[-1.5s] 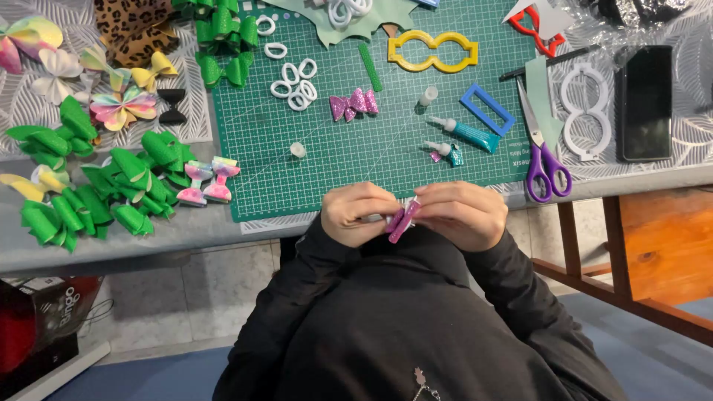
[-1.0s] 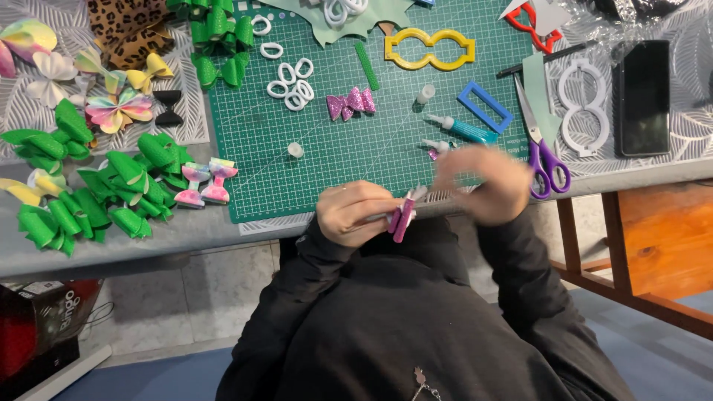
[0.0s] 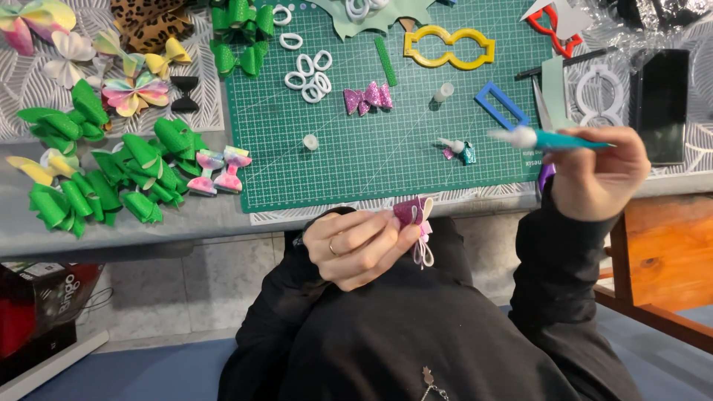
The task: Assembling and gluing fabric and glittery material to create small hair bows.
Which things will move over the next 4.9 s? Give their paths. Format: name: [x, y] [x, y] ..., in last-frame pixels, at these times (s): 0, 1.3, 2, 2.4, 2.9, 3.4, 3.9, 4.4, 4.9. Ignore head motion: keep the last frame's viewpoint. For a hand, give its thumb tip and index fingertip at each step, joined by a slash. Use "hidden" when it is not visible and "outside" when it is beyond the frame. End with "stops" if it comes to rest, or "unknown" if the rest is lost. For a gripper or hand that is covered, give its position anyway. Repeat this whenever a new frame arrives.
pink glitter bow with white elastic: [417, 225] [426, 236] [430, 241] [430, 241] [431, 243] stops
large teal glue tube: [551, 139] [491, 191] [493, 191] [492, 190] [497, 190] [496, 191] [494, 192] [503, 187] [503, 201]
left hand: [421, 219]/[420, 228] [413, 223]/[426, 239] [418, 230]/[428, 243] [417, 229]/[428, 243] [418, 231]/[432, 246] [418, 233]/[431, 250] [419, 238]/[432, 251] stops
right hand: [570, 139]/[579, 137] [548, 150]/[523, 159] [545, 151]/[519, 160] [543, 148]/[520, 157] [544, 151]/[520, 158] [541, 152]/[518, 159] [540, 150]/[517, 160] [553, 142]/[530, 155] [557, 156]/[529, 165]

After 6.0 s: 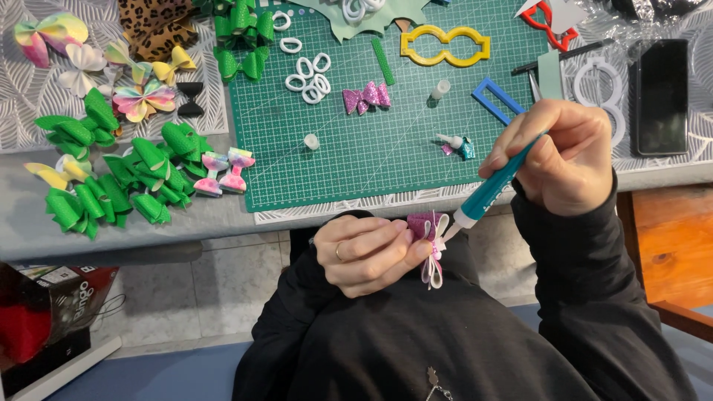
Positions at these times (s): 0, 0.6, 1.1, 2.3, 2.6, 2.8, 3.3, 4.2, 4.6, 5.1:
pink glitter bow with white elastic: [431, 242] [431, 241] [395, 200] [410, 195] [409, 194] [411, 193] [412, 192] [408, 196] [402, 180] [391, 173]
large teal glue tube: [494, 187] [492, 184] [544, 118] [480, 131] stops
left hand: [423, 234]/[429, 245] [420, 234]/[429, 245] [409, 197]/[392, 187] [416, 204]/[415, 192] [419, 202]/[416, 189] [419, 204]/[418, 188] [420, 202]/[417, 182] [418, 202]/[418, 186] [414, 192]/[413, 172] [395, 179]/[396, 158]
right hand: [539, 145]/[518, 156] [540, 142]/[517, 153] [595, 102]/[593, 102] [426, 212]/[437, 180] [424, 205]/[438, 187] [426, 205]/[441, 188] [424, 203]/[439, 189] [414, 207]/[441, 193] [428, 194]/[448, 180] [456, 162]/[460, 154]

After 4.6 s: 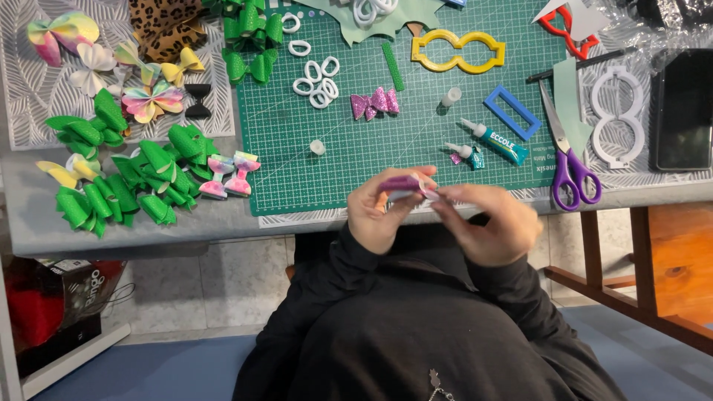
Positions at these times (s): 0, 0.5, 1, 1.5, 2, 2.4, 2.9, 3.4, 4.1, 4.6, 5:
pink glitter bow with white elastic: [412, 186] [401, 177] [399, 177] [399, 183] [401, 185] [401, 187] [404, 184] [404, 183] [369, 181] [380, 157] [384, 158]
left hand: [424, 198]/[423, 178] [404, 183]/[407, 162] [402, 183]/[404, 161] [409, 190]/[407, 175] [411, 194]/[409, 176] [414, 196]/[411, 177] [415, 194]/[414, 174] [414, 193]/[414, 174] [373, 188]/[370, 162] [383, 166]/[384, 146] [388, 167]/[388, 147]
right hand: [438, 201]/[460, 188] [468, 167]/[472, 159] [457, 162]/[463, 155] [422, 196]/[439, 188] [425, 192]/[453, 198] [425, 189]/[451, 198] [426, 190]/[442, 195] [427, 188]/[443, 195] [389, 230]/[371, 219] [513, 158]/[507, 146] [682, 146]/[705, 133]

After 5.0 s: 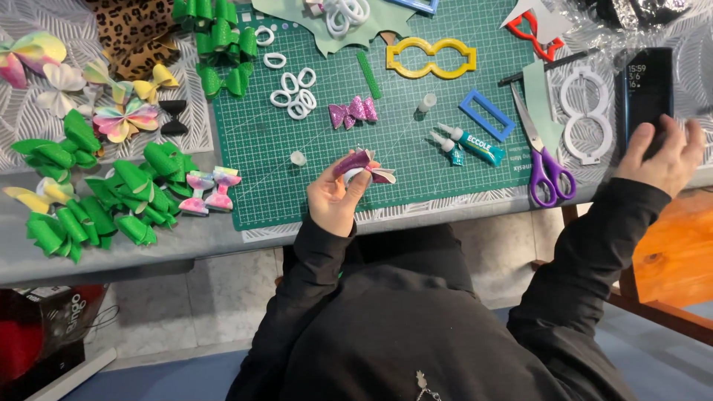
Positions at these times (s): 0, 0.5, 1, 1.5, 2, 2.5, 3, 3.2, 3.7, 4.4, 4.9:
right hand: [646, 140]/[665, 127] [531, 149]/[514, 161] [431, 157]/[426, 188] [416, 164]/[408, 166] [425, 171]/[418, 184] [436, 158]/[426, 174] [399, 162]/[397, 185] [396, 164]/[397, 187] [393, 165]/[394, 185] stops

